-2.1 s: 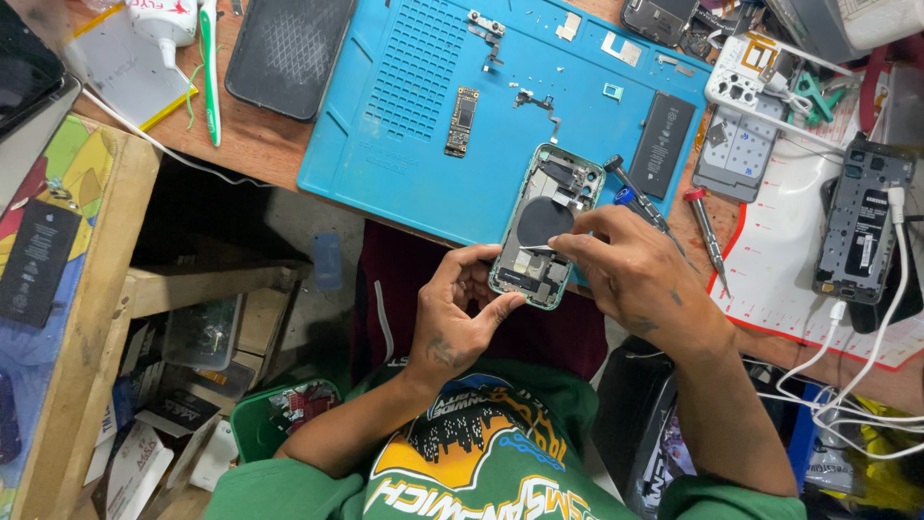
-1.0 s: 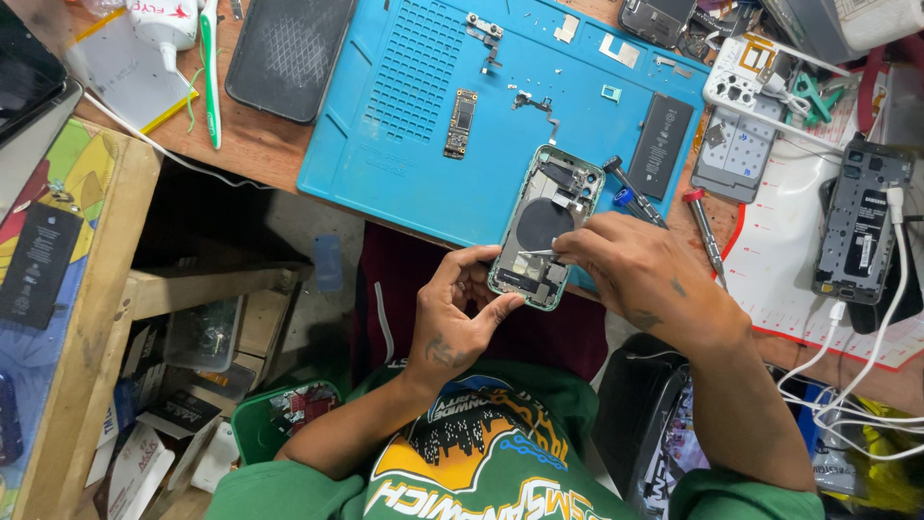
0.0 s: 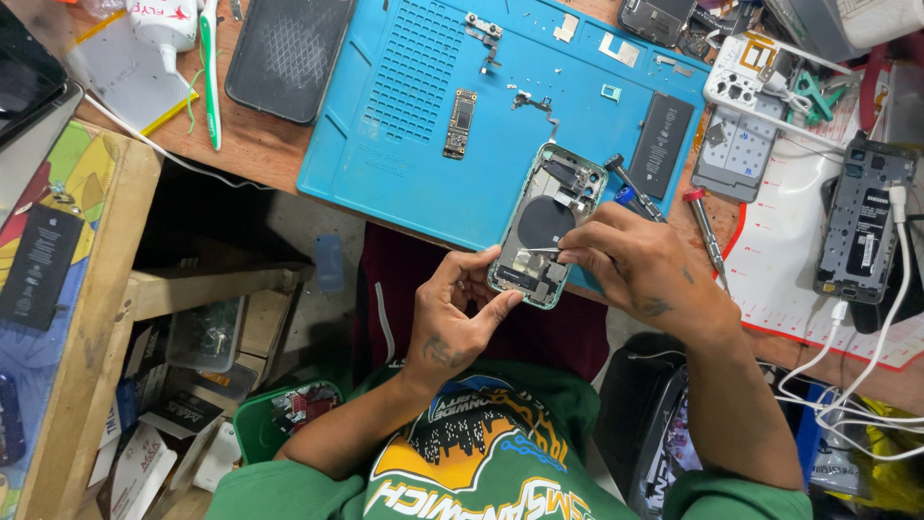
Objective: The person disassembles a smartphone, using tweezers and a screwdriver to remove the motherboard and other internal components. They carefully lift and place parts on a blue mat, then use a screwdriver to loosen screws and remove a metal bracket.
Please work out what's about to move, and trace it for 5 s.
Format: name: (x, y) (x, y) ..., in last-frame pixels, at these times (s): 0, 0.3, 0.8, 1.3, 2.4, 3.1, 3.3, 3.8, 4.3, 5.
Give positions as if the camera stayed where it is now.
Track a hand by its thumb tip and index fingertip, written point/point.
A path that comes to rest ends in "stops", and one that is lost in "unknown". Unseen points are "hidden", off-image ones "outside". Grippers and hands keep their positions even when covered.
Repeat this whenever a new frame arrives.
metal tweezers: (559, 251) (567, 262) (567, 262) (564, 257) (569, 254) (570, 247) (590, 226) (557, 269) (556, 267) (547, 272)
right hand: (579, 257)/(563, 245) (573, 284)/(571, 259) (572, 277)/(568, 254) (569, 270)/(570, 255) (572, 265)/(573, 250) (572, 257)/(580, 245) (584, 241)/(587, 232) (568, 292)/(564, 271) (574, 288)/(562, 266) (571, 288)/(554, 267)

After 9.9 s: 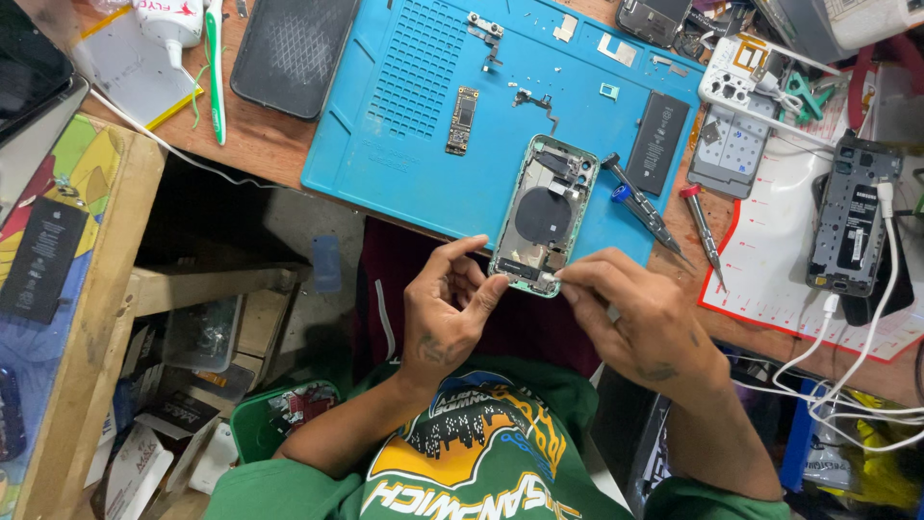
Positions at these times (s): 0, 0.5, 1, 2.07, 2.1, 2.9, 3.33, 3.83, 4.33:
metal tweezers: (559, 277) (538, 309) (519, 336) (535, 256) (535, 256) (529, 257) (530, 259) (532, 261) (539, 251)
left hand: (507, 281)/(486, 241) (498, 277)/(490, 248) (525, 387)/(521, 347) (509, 289)/(493, 268) stops
right hand: (569, 294)/(564, 276) (546, 328)/(531, 313) (526, 348)/(526, 338) (560, 276)/(541, 252) (558, 275)/(540, 251) (556, 277)/(532, 251) (558, 280)/(535, 255) (564, 282)/(534, 257) (571, 273)/(542, 246)

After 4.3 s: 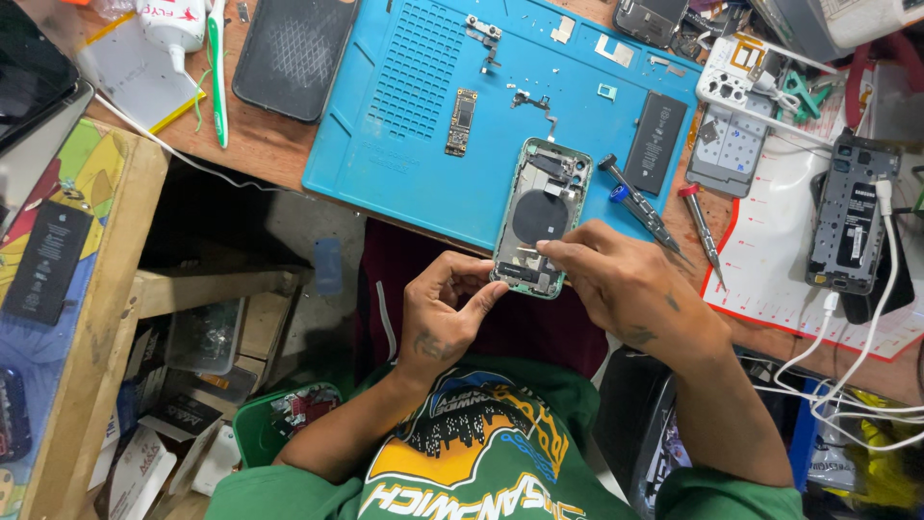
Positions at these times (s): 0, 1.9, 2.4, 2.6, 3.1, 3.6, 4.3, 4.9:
metal tweezers: (539, 251) (596, 230) (597, 229) (597, 230) (615, 270) (560, 328) (536, 340) (598, 283)
right hand: (570, 273)/(542, 245) (595, 241)/(593, 218) (597, 242)/(594, 219) (595, 242)/(593, 219) (599, 274)/(611, 252) (559, 337)/(559, 315) (548, 356)/(537, 333) (617, 302)/(602, 274)

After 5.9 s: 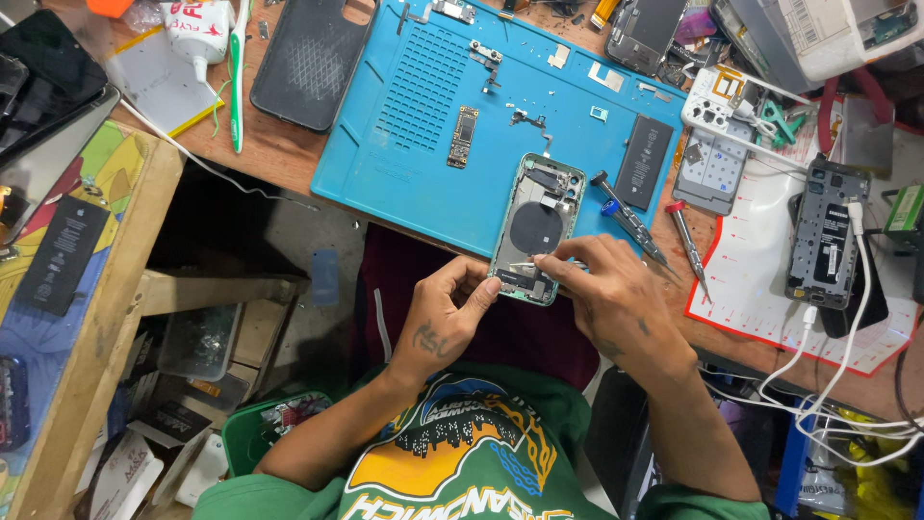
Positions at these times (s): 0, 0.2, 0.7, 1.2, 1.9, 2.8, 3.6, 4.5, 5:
opened green smartphone housing: (536, 228) (537, 229) (535, 228) (532, 227) (540, 228) (537, 229) (519, 223) (520, 239) (533, 234)
metal tweezers: (543, 261) (539, 260) (544, 267) (574, 266) (559, 275) (557, 275) (622, 256) (689, 204) (721, 196)
left hand: (497, 282)/(498, 285) (498, 281)/(498, 286) (497, 279)/(497, 283) (494, 280)/(497, 282) (497, 287)/(498, 287) (493, 281)/(497, 281) (475, 286)/(479, 276) (478, 291)/(481, 283) (490, 283)/(494, 276)
right hand: (565, 285)/(539, 260) (572, 283)/(538, 255) (573, 289)/(545, 262) (602, 283)/(582, 260) (595, 303)/(568, 278) (591, 292)/(566, 271) (612, 263)/(625, 238) (672, 209)/(686, 182) (698, 206)/(727, 187)

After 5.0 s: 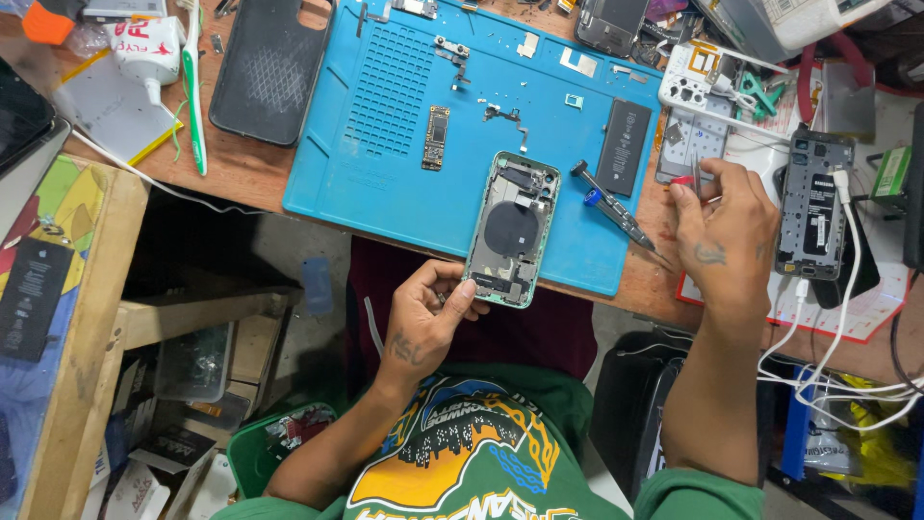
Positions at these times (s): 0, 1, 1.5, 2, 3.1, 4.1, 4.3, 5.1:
opened green smartphone housing: (513, 230) (513, 225) (516, 222) (520, 221) (529, 219) stops
blue-capped screwdriver: (624, 224) (624, 224) (624, 224) (617, 223) (619, 223) (624, 224) (673, 236) (603, 267)
left hand: (472, 284)/(476, 275) (482, 290)/(465, 269) (484, 288)/(466, 260) (488, 293)/(475, 260) (516, 270)/(539, 248) (540, 268)/(537, 254) (529, 259)/(543, 249) (533, 271)/(536, 243)
right hand: (677, 187)/(705, 165) (708, 211)/(714, 187) (658, 214)/(668, 197) (613, 228)/(624, 217) (613, 228)/(627, 225) (620, 227)/(635, 221) (653, 239)/(674, 241) (581, 272)/(617, 252)

